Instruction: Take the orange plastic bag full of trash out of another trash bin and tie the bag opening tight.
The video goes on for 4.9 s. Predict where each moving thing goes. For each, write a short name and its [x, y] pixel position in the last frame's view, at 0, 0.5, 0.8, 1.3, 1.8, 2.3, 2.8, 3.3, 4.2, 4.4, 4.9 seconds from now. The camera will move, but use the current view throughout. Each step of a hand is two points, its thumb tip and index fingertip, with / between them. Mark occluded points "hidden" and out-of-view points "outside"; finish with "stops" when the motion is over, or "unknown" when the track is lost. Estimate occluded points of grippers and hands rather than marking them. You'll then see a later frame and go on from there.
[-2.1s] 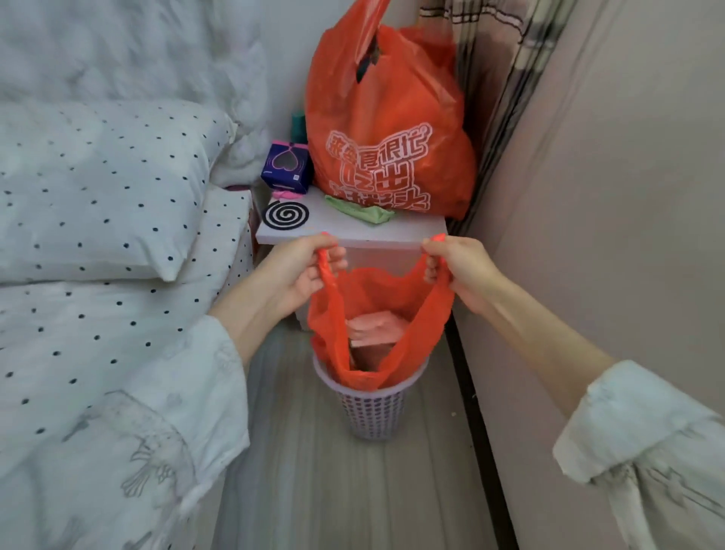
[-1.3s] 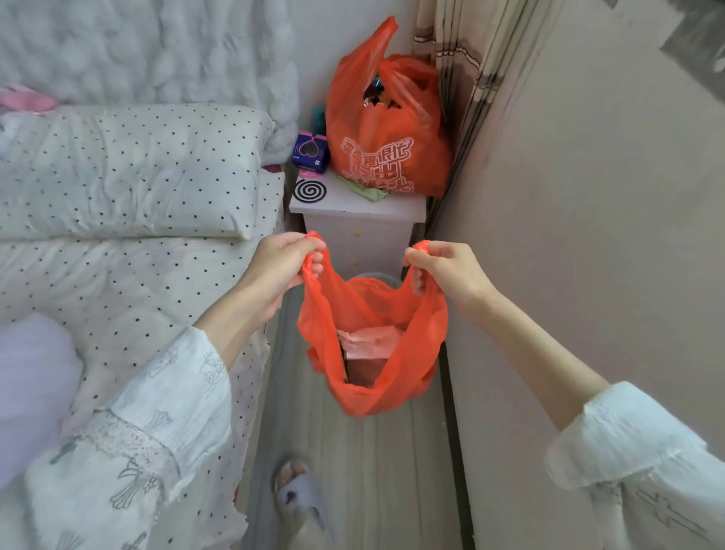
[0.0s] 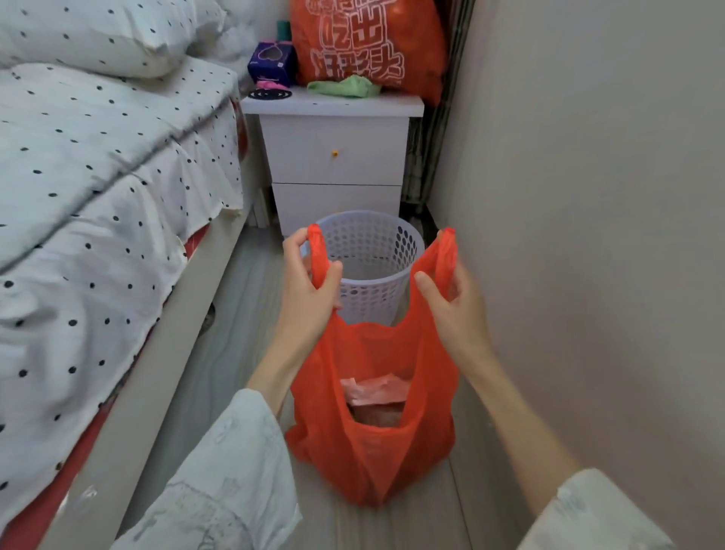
orange plastic trash bag: [374, 411] [369, 432] [370, 434] [349, 443] [337, 458] [355, 453] [353, 454] [365, 480] [357, 493] [354, 485] [344, 487]
left hand: [341, 259]/[325, 229] [356, 351]/[325, 257] [314, 332]/[326, 348] [271, 336]/[281, 350] [291, 347]/[297, 365] [323, 370]/[312, 353] [286, 346]/[301, 358] [326, 364]/[345, 375] [337, 401]/[328, 415] [348, 415]/[344, 428] [338, 399]/[324, 358]
right hand: [416, 275]/[437, 234] [433, 292]/[441, 289] [423, 300]/[413, 295] [417, 355]/[468, 311] [368, 348]/[368, 363] [417, 350]/[425, 366] [402, 363]/[399, 368] [406, 387]/[396, 389] [353, 407]/[367, 423] [371, 393]/[363, 389] [376, 391]/[370, 387]

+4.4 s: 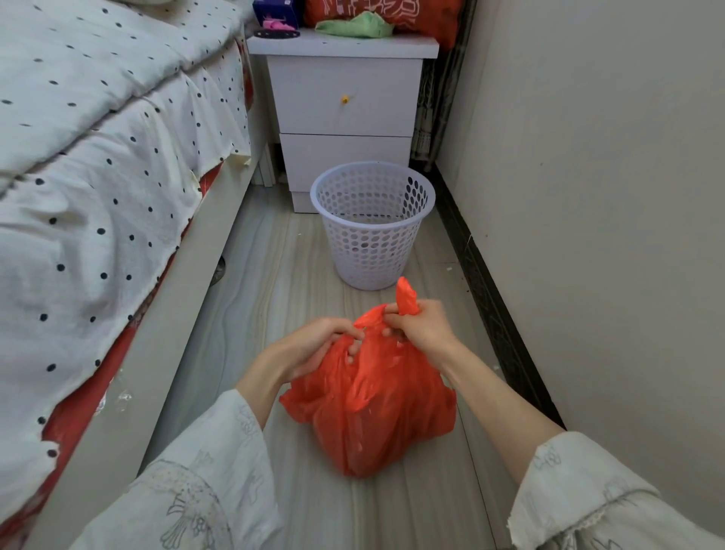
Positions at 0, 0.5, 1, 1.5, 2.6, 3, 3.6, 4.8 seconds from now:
orange plastic trash bag: [370, 399] [362, 401] [361, 397] [368, 389] [364, 425] [362, 419] [354, 391] [389, 456]
left hand: [365, 336]/[362, 345] [355, 323]/[339, 290] [318, 277]/[321, 264] [319, 276]/[321, 285] [262, 297]/[280, 317] [313, 339]/[318, 343] [299, 308]/[309, 333] [365, 345]/[375, 352]
right hand: [385, 322]/[378, 318] [391, 317]/[388, 307] [397, 302]/[380, 299] [434, 298]/[445, 296] [486, 319]/[476, 332] [457, 312]/[425, 321] [431, 318]/[426, 340] [381, 341]/[385, 381]

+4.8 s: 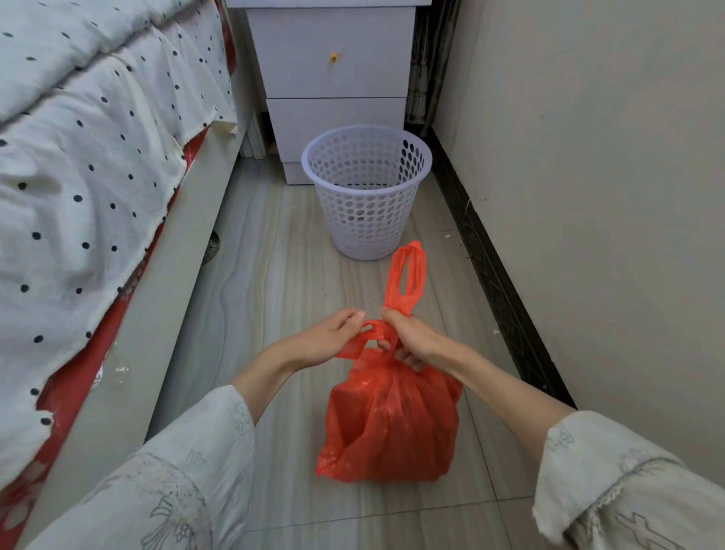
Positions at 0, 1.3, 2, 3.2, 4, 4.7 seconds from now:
orange plastic trash bag: [391, 417] [397, 404] [393, 399] [390, 385] [416, 363] [385, 357]
left hand: [363, 311]/[373, 318] [397, 367]/[400, 356] [392, 350]/[389, 353] [381, 333]/[376, 339] [373, 329]/[367, 342] [233, 355]/[266, 376]
right hand: [380, 306]/[385, 345] [407, 363]/[399, 360] [402, 340]/[399, 338] [397, 313]/[399, 311] [445, 289]/[453, 288] [367, 227]/[357, 239]

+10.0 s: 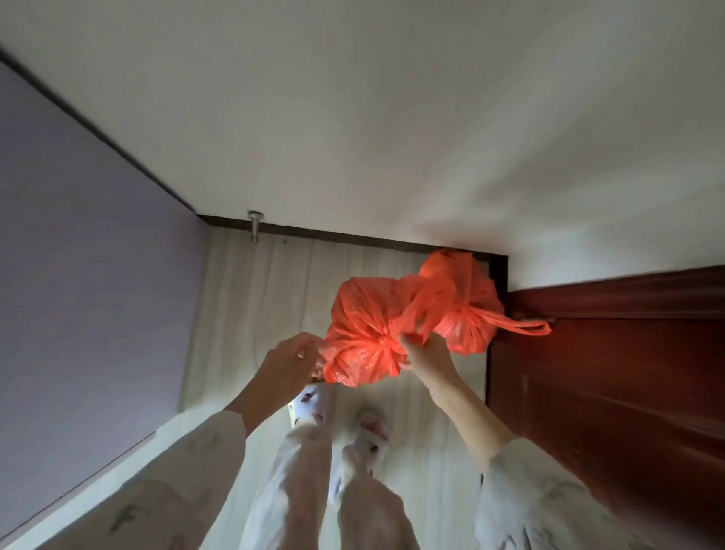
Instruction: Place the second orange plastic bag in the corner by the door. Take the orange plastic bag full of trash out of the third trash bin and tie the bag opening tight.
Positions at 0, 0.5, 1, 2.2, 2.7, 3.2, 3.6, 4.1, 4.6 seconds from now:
orange plastic trash bag: [374, 329] [394, 289] [398, 292] hidden hidden hidden hidden hidden hidden
left hand: [313, 344]/[329, 350] [331, 329]/[342, 330] [333, 354]/[345, 349] unknown
right hand: [399, 337]/[396, 344] [416, 290]/[414, 289] [413, 317]/[407, 314] unknown

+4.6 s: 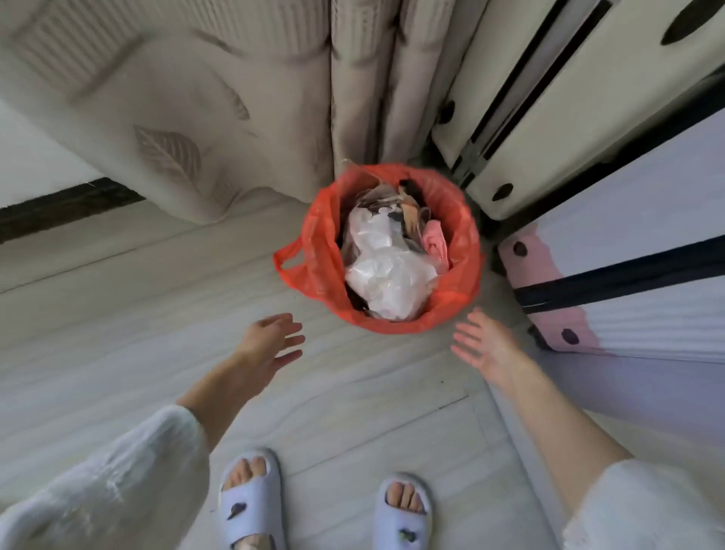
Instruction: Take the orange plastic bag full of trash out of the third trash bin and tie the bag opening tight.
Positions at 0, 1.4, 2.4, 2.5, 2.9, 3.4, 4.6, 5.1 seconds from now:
orange plastic trash bag: [391, 249] [402, 214] [424, 224] [430, 239] [437, 236] [635, 112] outside [310, 522]
left hand: [290, 323]/[295, 318] [287, 184]/[284, 167] [390, 68]/[409, 65] [398, 107]/[403, 108] [454, 71]/[495, 55] outside outside [251, 465]/[261, 455]
right hand: [469, 312]/[462, 315] [538, 195]/[529, 195] [607, 154]/[596, 136] [592, 187]/[599, 186] [660, 168]/[662, 129] outside outside [381, 436]/[373, 443]

